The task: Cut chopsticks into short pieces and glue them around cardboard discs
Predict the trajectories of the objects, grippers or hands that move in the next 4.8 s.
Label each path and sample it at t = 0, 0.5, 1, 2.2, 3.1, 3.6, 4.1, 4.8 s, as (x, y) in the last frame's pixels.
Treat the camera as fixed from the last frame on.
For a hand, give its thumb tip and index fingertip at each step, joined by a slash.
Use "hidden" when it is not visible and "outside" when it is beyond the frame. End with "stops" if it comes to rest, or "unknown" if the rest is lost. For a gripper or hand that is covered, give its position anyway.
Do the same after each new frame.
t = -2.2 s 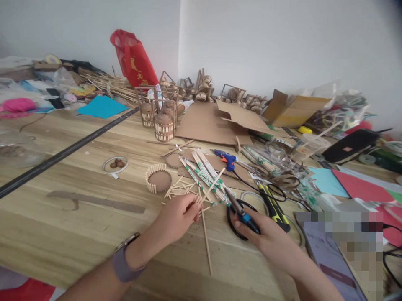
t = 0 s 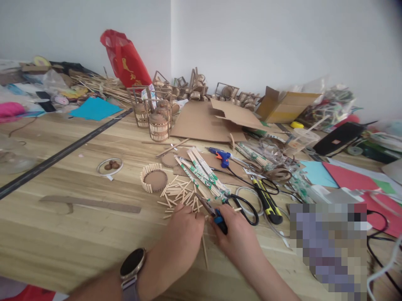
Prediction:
blue-handled pliers: (217, 217) (215, 217) (213, 217) (220, 233) (225, 213) (215, 229) (225, 214) (219, 224)
wooden chopstick: (220, 215) (220, 215) (220, 214) hidden (205, 197) (204, 195) (197, 191) (208, 206)
right hand: (215, 219)/(213, 221) (216, 221)/(213, 221) (215, 219)/(211, 218) (213, 235)/(205, 202) (207, 221)/(216, 206) (212, 217)/(205, 228) (226, 235)/(215, 221) (226, 248)/(208, 228)

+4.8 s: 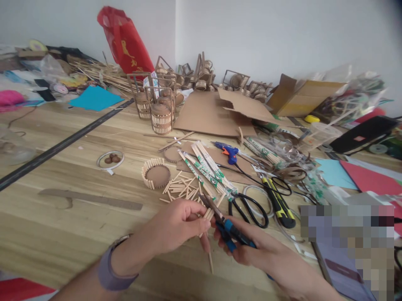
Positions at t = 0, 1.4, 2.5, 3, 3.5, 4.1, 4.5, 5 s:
blue-handled pliers: (227, 227) (225, 225) (228, 219) (229, 215) (220, 214) (230, 228) (233, 216) (231, 205)
wooden chopstick: (215, 208) (216, 206) (208, 187) (215, 217) (215, 215) (214, 212) (213, 211) (196, 191)
left hand: (215, 224)/(217, 235) (211, 214)/(206, 232) (202, 197)/(199, 215) (207, 220)/(211, 225) (196, 224)/(205, 224) (228, 224)/(223, 240) (226, 215)/(220, 224) (204, 189)/(201, 201)
right hand: (234, 255)/(214, 231) (227, 250)/(212, 236) (224, 233)/(216, 224) (227, 219)/(219, 209) (224, 222)/(219, 214) (224, 230)/(218, 229) (215, 223)/(216, 208) (217, 211)/(221, 210)

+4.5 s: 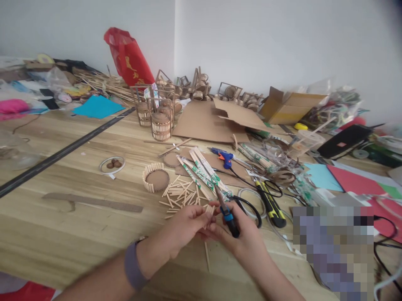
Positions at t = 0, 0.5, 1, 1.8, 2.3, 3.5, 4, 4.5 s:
blue-handled pliers: (228, 216) (226, 206) (202, 204) (245, 195) (241, 198) (227, 210) (225, 229) (222, 226)
wooden chopstick: (210, 211) (193, 193) (182, 180) hidden hidden hidden hidden hidden
wooden chopstick: (207, 254) (207, 254) (217, 248) (225, 202) (227, 190) (202, 175) (215, 191) (217, 193)
left hand: (220, 212)/(216, 223) (200, 190)/(199, 202) (182, 182)/(183, 192) (210, 213)/(213, 221) (215, 219)/(214, 237) (209, 201)/(206, 210) (214, 216)/(213, 228) (216, 221)/(211, 232)
right hand: (212, 222)/(212, 209) (214, 211)/(217, 211) (204, 213)/(203, 206) (227, 194)/(229, 195) (222, 199)/(225, 197) (217, 215)/(215, 216) (221, 237)/(218, 239) (219, 239)/(216, 239)

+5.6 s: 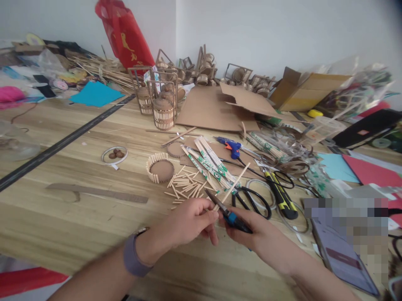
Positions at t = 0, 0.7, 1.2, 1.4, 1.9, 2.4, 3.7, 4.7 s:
blue-handled pliers: (231, 218) (230, 218) (227, 211) (232, 206) (230, 201) (226, 203) (229, 215) (229, 208)
wooden chopstick: (233, 186) (232, 187) (230, 179) (207, 154) (239, 191) (244, 198) (236, 194) (213, 179)
left hand: (225, 214)/(220, 223) (226, 208)/(221, 224) (222, 198)/(216, 213) (206, 181)/(205, 192) (208, 204)/(212, 211) (200, 210)/(204, 213) (228, 214)/(220, 226) (223, 198)/(219, 207)
right hand: (228, 233)/(224, 230) (231, 233)/(226, 231) (226, 226)/(221, 223) (225, 213)/(224, 214) (225, 200)/(221, 195) (223, 205)/(223, 205) (222, 216)/(213, 199) (214, 214)/(215, 199)

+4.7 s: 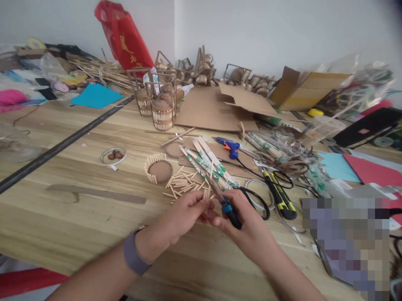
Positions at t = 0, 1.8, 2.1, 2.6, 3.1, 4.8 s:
blue-handled pliers: (227, 208) (229, 217) (227, 215) (226, 215) (225, 216) (225, 200)
wooden chopstick: (210, 180) (225, 191) (224, 190) (223, 188) (223, 191) (217, 213)
left hand: (220, 199)/(217, 207) (225, 210)/(219, 222) (223, 208)/(216, 222) (215, 204)/(212, 218) (214, 204)/(211, 220) unknown
right hand: (211, 215)/(213, 199) (224, 229)/(222, 228) (221, 227)/(221, 227) (222, 228)/(218, 225) (222, 230)/(219, 227) (224, 202)/(224, 203)

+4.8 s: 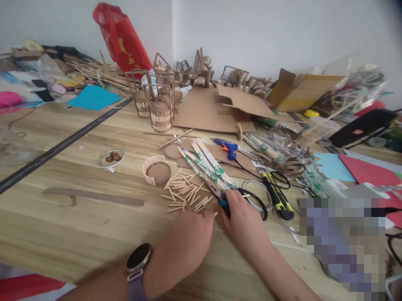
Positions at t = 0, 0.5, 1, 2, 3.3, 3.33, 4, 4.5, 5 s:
blue-handled pliers: (223, 201) (229, 209) (225, 214) (217, 209) (232, 224) (232, 224) (231, 223) stops
wooden chopstick: (215, 215) (215, 215) hidden hidden (222, 207) (222, 207) (223, 204) (222, 201) (220, 204)
right hand: (222, 203)/(222, 204) (220, 211)/(215, 205) (219, 219)/(209, 193) (210, 217)/(211, 188) (227, 234)/(225, 236) (227, 234)/(225, 236) (225, 235)/(223, 235) (225, 235)/(223, 234) (226, 238)/(221, 233)

